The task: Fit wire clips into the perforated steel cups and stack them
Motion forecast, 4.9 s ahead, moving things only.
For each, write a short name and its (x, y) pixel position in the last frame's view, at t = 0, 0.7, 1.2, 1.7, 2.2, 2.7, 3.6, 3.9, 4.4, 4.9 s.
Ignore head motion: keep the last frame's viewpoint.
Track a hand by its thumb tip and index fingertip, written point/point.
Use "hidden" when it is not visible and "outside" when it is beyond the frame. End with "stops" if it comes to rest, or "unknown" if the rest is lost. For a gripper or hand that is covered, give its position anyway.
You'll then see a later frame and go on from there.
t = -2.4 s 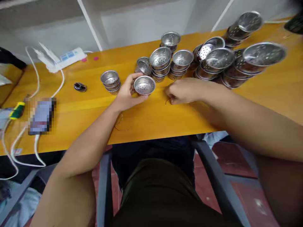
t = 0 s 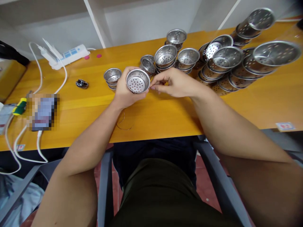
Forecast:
perforated steel cup: (138, 82) (139, 77) (143, 81) (143, 83) (142, 82) (137, 78) (137, 75) (138, 77) (139, 80) (138, 80)
thin curved wire clip: (151, 87) (154, 69) (149, 73) (145, 75) (144, 77) (144, 80) (143, 78) (142, 79) (144, 81) (142, 82)
left hand: (152, 93)/(138, 72) (148, 85)/(137, 65) (151, 95)/(143, 72) (152, 100)/(144, 74) (150, 96)/(144, 74) (144, 94)/(138, 70) (146, 86)/(138, 67) (147, 89)/(140, 69) (147, 93)/(142, 72) (147, 92)/(142, 73)
right hand: (149, 91)/(147, 93) (152, 70)/(150, 72) (144, 75)/(143, 73) (142, 74)/(143, 74) (139, 75)/(143, 77) (141, 86)/(144, 84) (137, 85)/(144, 81) (137, 86)/(144, 83) (140, 89)/(145, 84) (141, 89)/(143, 84)

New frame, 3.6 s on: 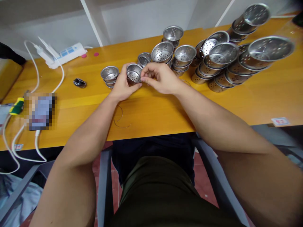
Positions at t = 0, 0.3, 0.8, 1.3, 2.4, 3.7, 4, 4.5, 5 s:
perforated steel cup: (134, 74) (135, 75) (137, 78) (136, 79) (138, 81) (136, 73) (137, 73) (117, 42) (117, 54)
left hand: (143, 84)/(135, 65) (144, 87)/(137, 67) (145, 91)/(139, 70) (144, 90)/(139, 72) (147, 91)/(141, 75) (146, 85)/(135, 62) (149, 85)/(138, 63) (125, 60)/(108, 30) unknown
right hand: (134, 83)/(141, 79) (134, 84)/(141, 81) (137, 87)/(143, 82) (137, 87)/(140, 82) (140, 84)/(143, 85) (139, 81)/(138, 80) (137, 81)/(134, 80) (146, 75)/(138, 66) (142, 94)/(141, 97)

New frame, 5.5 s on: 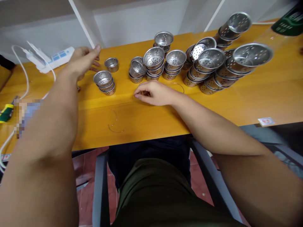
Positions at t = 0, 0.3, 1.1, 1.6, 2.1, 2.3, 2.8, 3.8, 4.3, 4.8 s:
perforated steel cup: (103, 79) (107, 80) (136, 86) (139, 95) (136, 98) stops
perforated steel cup: (106, 88) (111, 87) (124, 86) (110, 74) (112, 74) (114, 76) (114, 77) (117, 80) (120, 81) (123, 81)
perforated steel cup: (108, 93) (113, 94) (119, 95) (113, 94) stops
thin curved wire clip: (180, 86) (180, 86) (180, 86) (177, 88) (174, 90) (174, 91) (172, 93) (128, 72) (131, 75) (132, 73)
left hand: (99, 55)/(99, 60) (115, 92)/(108, 73) (137, 100)/(131, 78) (121, 84)/(109, 68) (124, 83)/(110, 65) (125, 84)/(114, 66) (128, 85)/(115, 66) (135, 87)/(119, 65) (137, 89)/(122, 69) (137, 91)/(126, 70)
right hand: (136, 97)/(135, 100) (133, 96)/(132, 97) (133, 99)/(128, 73) (139, 104)/(134, 86) (182, 89)/(183, 91) (179, 90)/(181, 91) (176, 96)/(179, 94) (124, 73)/(127, 72) (126, 77)/(126, 74) (129, 71)/(129, 71)

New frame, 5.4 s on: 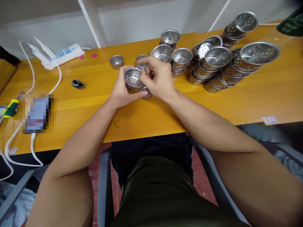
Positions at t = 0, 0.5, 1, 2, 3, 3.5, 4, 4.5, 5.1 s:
perforated steel cup: (134, 79) (130, 80) (130, 79) (110, 69) (104, 72) stops
perforated steel cup: (125, 87) (125, 87) (125, 87) (125, 87) (125, 87) (124, 83) (122, 78) (120, 74) (115, 73)
thin curved wire clip: (139, 73) (136, 79) (135, 82) hidden hidden hidden hidden hidden hidden
thin curved wire clip: (122, 113) (122, 113) (122, 113) (122, 113) (122, 113) (122, 113) (122, 113) (123, 105) (125, 94)
thin curved wire clip: (121, 127) (121, 127) (121, 127) (121, 127) (121, 127) (121, 127) (121, 127) (124, 112) (136, 107)
left hand: (144, 97)/(133, 69) (140, 90)/(134, 74) (142, 92)/(131, 70) (124, 78)/(107, 62) (111, 76)/(96, 67) (126, 93)/(118, 88) unknown
right hand: (134, 72)/(134, 70) (134, 81)/(139, 79) (132, 86)/(135, 83) (135, 78)/(131, 68) (145, 82)/(137, 83) (143, 83)/(137, 84) (130, 106)/(120, 105) (132, 108)/(132, 112) (133, 90)/(127, 92)

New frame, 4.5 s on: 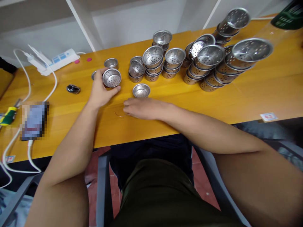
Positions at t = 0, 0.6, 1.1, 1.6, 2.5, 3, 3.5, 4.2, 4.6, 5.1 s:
perforated steel cup: (112, 79) (107, 78) (114, 80) (116, 80) (126, 88) (128, 88) (123, 88) (124, 89) (120, 84) (120, 85)
thin curved wire clip: (117, 108) (118, 98) (132, 72) (133, 70) (130, 80) (129, 80) (127, 88) (127, 92) (125, 86) (124, 84)
thin curved wire clip: (120, 115) (131, 110) stops
left hand: (121, 88)/(109, 70) (121, 84)/(105, 68) (128, 90)/(115, 70) (130, 91)/(118, 68) (138, 99)/(126, 79) (141, 103)/(127, 80) (132, 97)/(126, 81) (136, 102)/(126, 82) (134, 94)/(119, 73) (132, 96)/(118, 72)
right hand: (129, 111)/(129, 114) (127, 93)/(122, 95) (129, 71)/(131, 77) (131, 68)/(132, 72) (129, 83)/(127, 82) (130, 84)/(126, 81) (126, 89)/(129, 88) (125, 99)/(132, 91) (125, 90)/(126, 83) (131, 92)/(121, 85)

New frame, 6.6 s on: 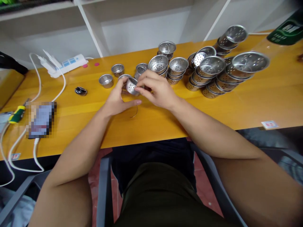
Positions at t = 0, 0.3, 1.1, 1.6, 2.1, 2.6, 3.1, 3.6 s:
perforated steel cup: (132, 86) (121, 82) (122, 84) (122, 84) (124, 85) (136, 92) (135, 92) (131, 91)
thin curved wire clip: (136, 112) (136, 112) (136, 113) (138, 113) (137, 82) (141, 84) (140, 85) (136, 91)
left hand: (136, 105)/(130, 80) (131, 97)/(118, 73) (135, 95)/(119, 75) (136, 94)/(120, 76) (134, 95)/(123, 75) (140, 107)/(135, 83) (141, 109)/(135, 83) (139, 103)/(135, 85)
right hand: (134, 91)/(134, 91) (136, 100)/(135, 100) (140, 112)/(140, 115) (145, 118)/(142, 118) (135, 87)/(141, 84) (133, 85)/(138, 86) (135, 85)/(137, 85) (132, 91)/(137, 91)

